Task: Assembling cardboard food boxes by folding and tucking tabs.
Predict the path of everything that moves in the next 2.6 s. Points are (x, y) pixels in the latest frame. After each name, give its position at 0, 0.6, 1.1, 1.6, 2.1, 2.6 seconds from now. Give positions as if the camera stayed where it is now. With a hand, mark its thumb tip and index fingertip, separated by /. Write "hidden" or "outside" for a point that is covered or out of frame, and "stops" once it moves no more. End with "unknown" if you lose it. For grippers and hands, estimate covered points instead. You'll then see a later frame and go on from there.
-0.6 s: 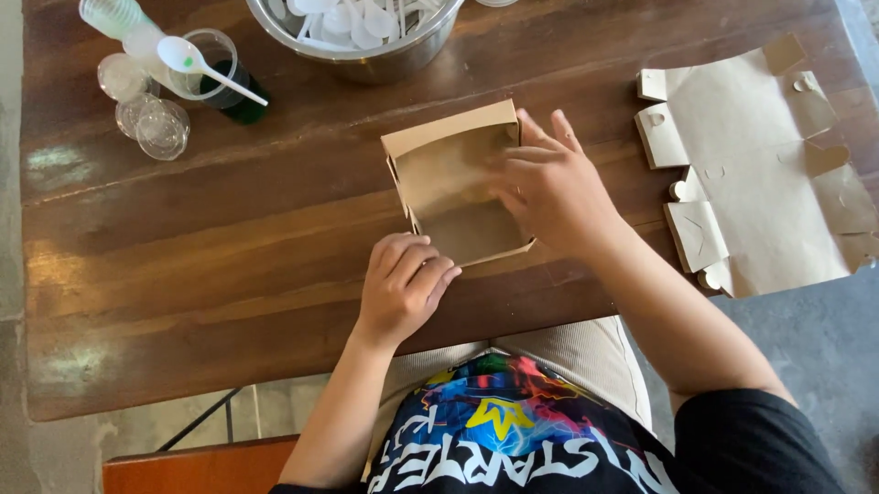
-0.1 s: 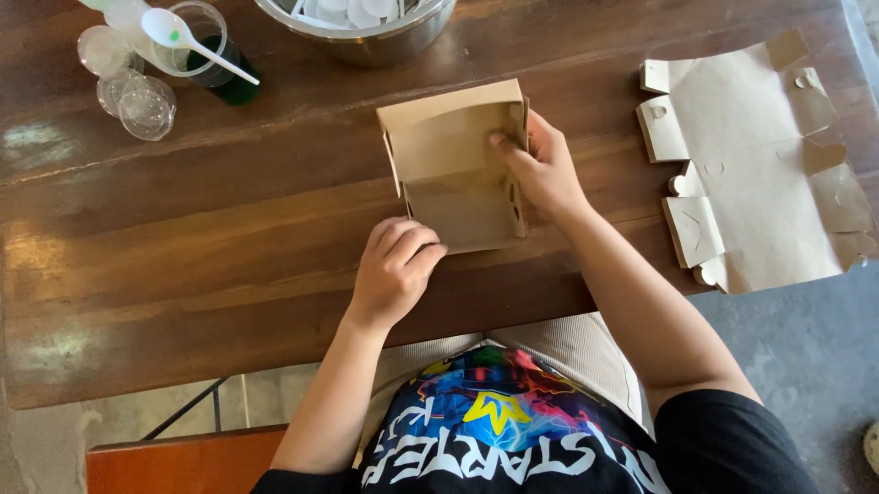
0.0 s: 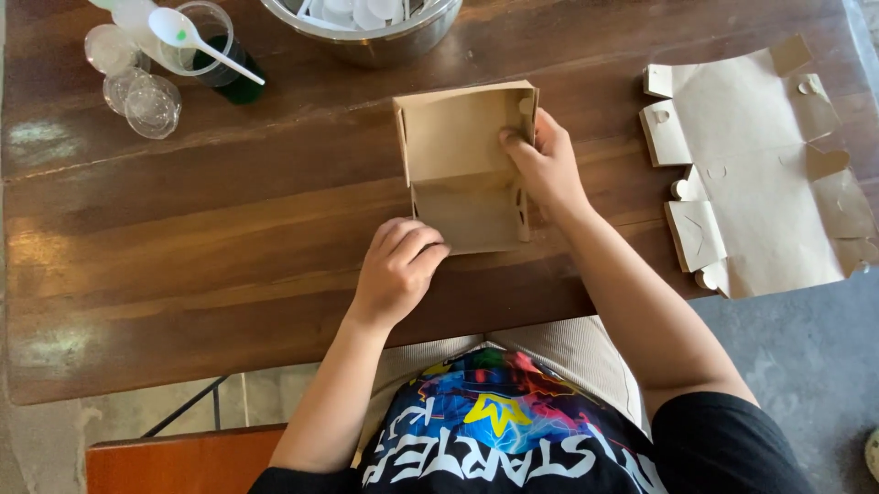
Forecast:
folded brown cardboard food box: (466, 172) (473, 194) (471, 187) (488, 157) (500, 145) (518, 126)
left hand: (445, 244)/(442, 254) (434, 190)/(439, 198) (426, 179)/(429, 195) (462, 171)/(446, 162) (447, 129)/(455, 151) (468, 99)/(473, 120)
right hand: (509, 135)/(508, 129) (488, 167)/(509, 129) (513, 164)/(510, 169) (517, 134)/(517, 146) (536, 121)/(535, 132) (565, 84)/(564, 109)

